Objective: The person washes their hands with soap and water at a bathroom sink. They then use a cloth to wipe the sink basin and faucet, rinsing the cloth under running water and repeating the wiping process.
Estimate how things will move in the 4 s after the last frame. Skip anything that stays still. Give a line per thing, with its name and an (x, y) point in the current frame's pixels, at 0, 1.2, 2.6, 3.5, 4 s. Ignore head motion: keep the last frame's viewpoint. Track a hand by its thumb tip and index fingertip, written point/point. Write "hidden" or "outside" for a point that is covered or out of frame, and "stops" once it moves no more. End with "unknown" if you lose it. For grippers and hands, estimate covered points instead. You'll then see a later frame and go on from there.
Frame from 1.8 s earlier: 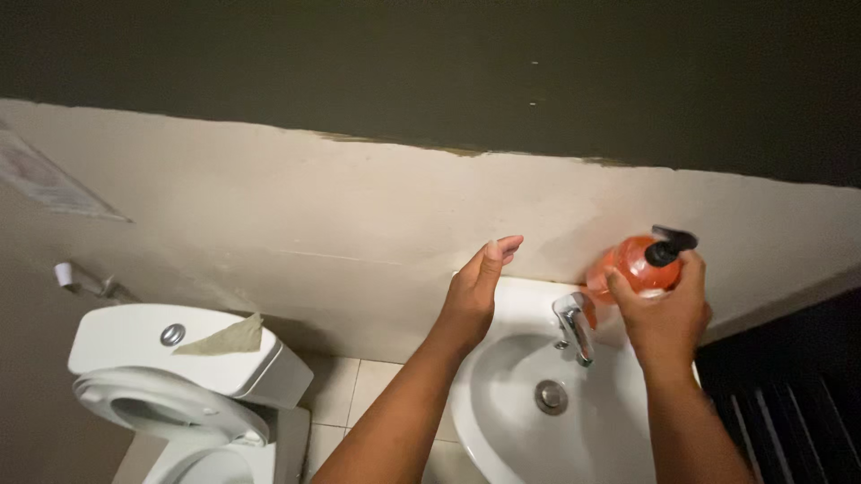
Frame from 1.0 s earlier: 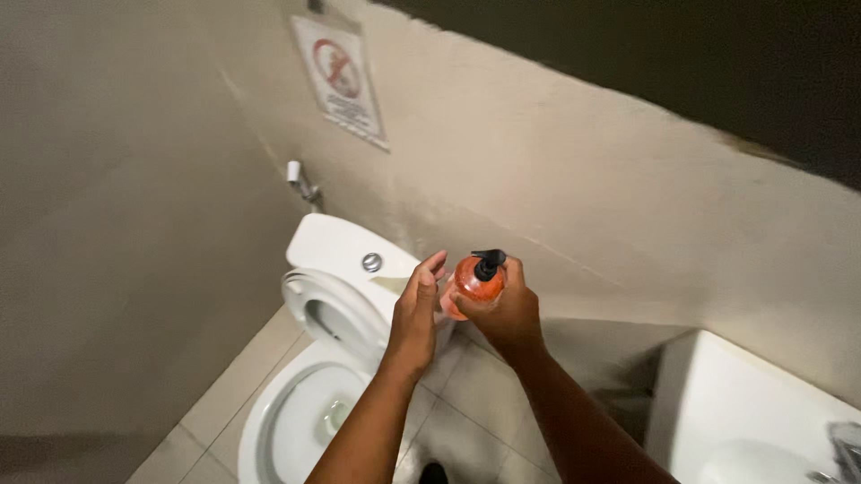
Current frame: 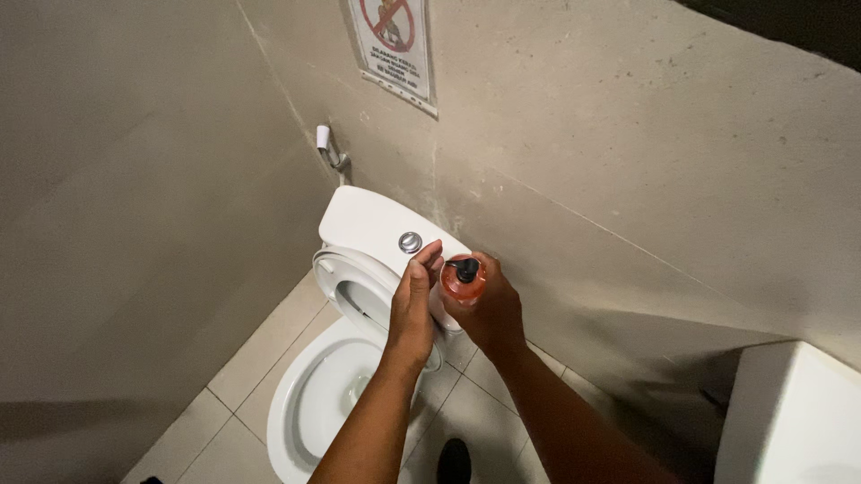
left hand: (411, 265)/(438, 246) (421, 252)/(438, 219) outside outside outside
right hand: (438, 291)/(472, 255) (464, 315)/(508, 262) outside outside outside

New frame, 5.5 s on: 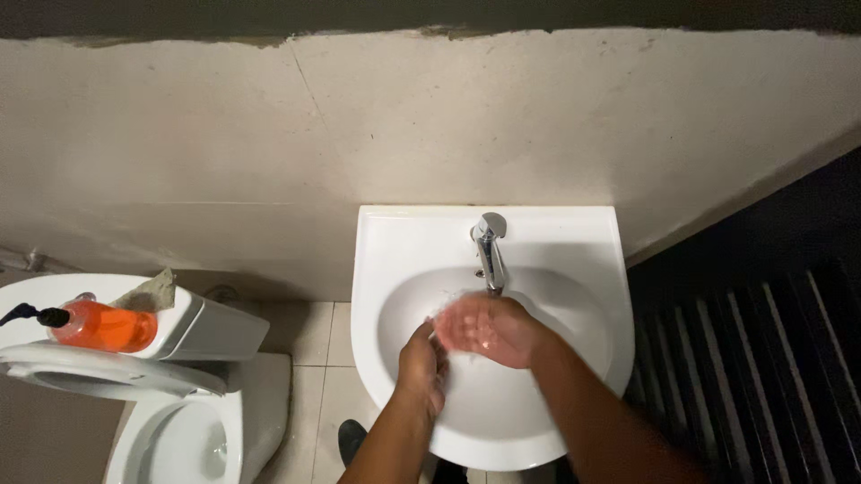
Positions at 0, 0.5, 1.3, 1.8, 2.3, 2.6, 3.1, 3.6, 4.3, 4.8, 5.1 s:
left hand: (430, 318)/(451, 328) (446, 312)/(468, 306) (498, 330)/(509, 328) (506, 288)/(518, 285) (472, 358)/(470, 356) (430, 290)/(444, 280) (429, 306)/(440, 282) (512, 325)/(523, 308) (464, 277)/(488, 270) (529, 323)/(533, 310) (431, 297)/(466, 285)
right hand: (468, 305)/(454, 320) (500, 288)/(479, 299) (551, 303)/(535, 308) (539, 266)/(522, 284) (512, 306)/(505, 322) (480, 295)/(464, 290) (483, 299)/(470, 291) (547, 244)/(534, 248) (502, 271)/(483, 266) (549, 297)/(536, 309) (514, 287)/(494, 288)

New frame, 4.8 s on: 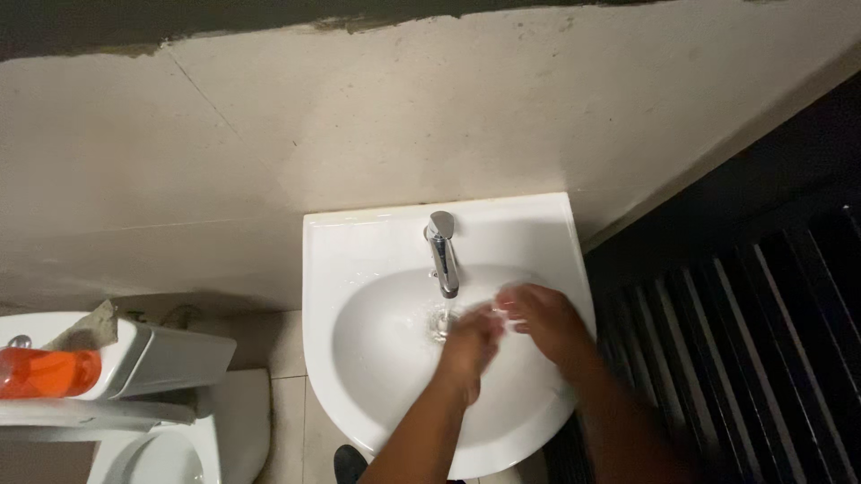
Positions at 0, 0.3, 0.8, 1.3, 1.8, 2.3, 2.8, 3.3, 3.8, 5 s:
left hand: (495, 318)/(500, 304) (391, 299)/(428, 283) (321, 278)/(334, 263) (454, 474)/(454, 413) (420, 298)/(446, 293) (395, 280)/(443, 270) (431, 281)/(467, 280) (576, 321)/(607, 330) (435, 367)/(441, 355) (419, 307)/(440, 305)
right hand: (511, 291)/(501, 302) (480, 281)/(459, 284) (370, 256)/(342, 266) (484, 408)/(498, 401) (499, 295)/(468, 294) (487, 288)/(468, 279) (507, 284)/(483, 274) (613, 305)/(570, 306) (495, 341)/(484, 342) (474, 385)/(469, 384)

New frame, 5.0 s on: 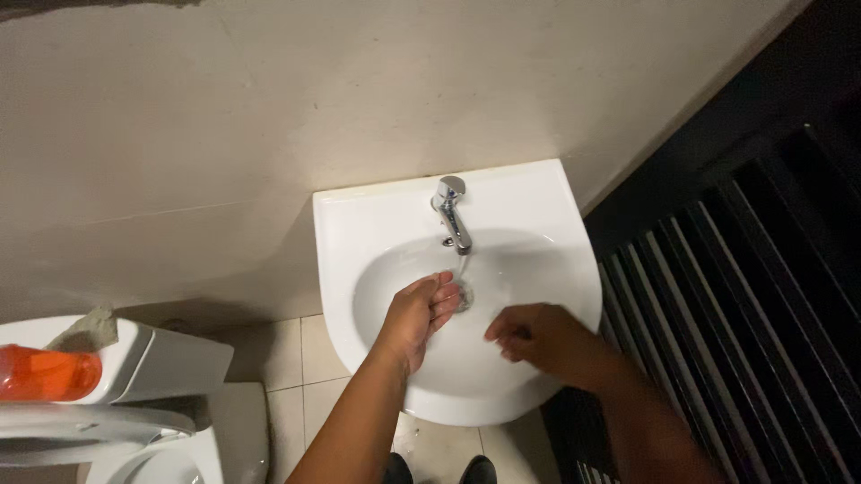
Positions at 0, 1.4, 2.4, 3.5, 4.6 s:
left hand: (433, 278)/(451, 278) (408, 253)/(448, 239) (546, 257)/(533, 219) (410, 256)/(449, 246) (412, 196)/(447, 192)
right hand: (499, 342)/(492, 343) (494, 251)/(469, 247) (537, 202)/(534, 183) (492, 253)/(472, 250) (525, 202)/(490, 199)

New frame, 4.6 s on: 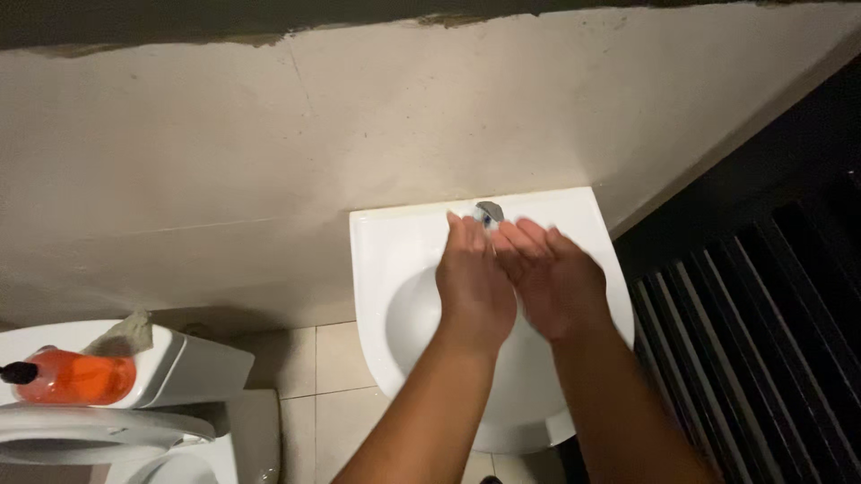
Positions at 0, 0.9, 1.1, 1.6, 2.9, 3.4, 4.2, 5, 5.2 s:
orange soap pump bottle: (75, 378) (75, 378) (75, 378) (75, 378) (75, 378) (75, 378) (75, 378) (80, 368) (116, 347)
left hand: (446, 220)/(477, 215) (442, 279)/(478, 266) (448, 311)/(483, 289) (453, 263)/(475, 257) (580, 277)/(564, 266) (380, 297)/(401, 279) (115, 368)/(141, 346) (61, 397)/(66, 375) (112, 383)/(93, 350)
right hand: (556, 229)/(519, 223) (518, 280)/(505, 280) (527, 297)/(500, 297) (544, 249)/(510, 245) (612, 237)/(589, 238) (442, 295)/(429, 277) (186, 354)/(175, 307) (90, 391)/(43, 326) (119, 371)/(103, 289)

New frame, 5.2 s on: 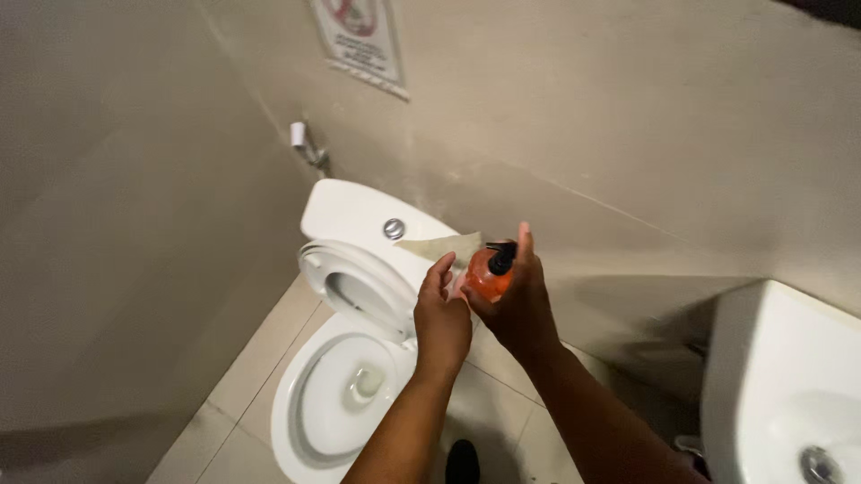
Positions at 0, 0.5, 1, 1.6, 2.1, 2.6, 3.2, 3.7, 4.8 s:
orange soap pump bottle: (490, 274) (724, 325) outside outside outside outside outside outside outside
left hand: (455, 295)/(450, 254) (713, 351)/(697, 287) outside outside outside outside outside outside outside
right hand: (466, 290)/(526, 227) (669, 312)/outside outside outside outside outside (839, 481)/outside outside outside

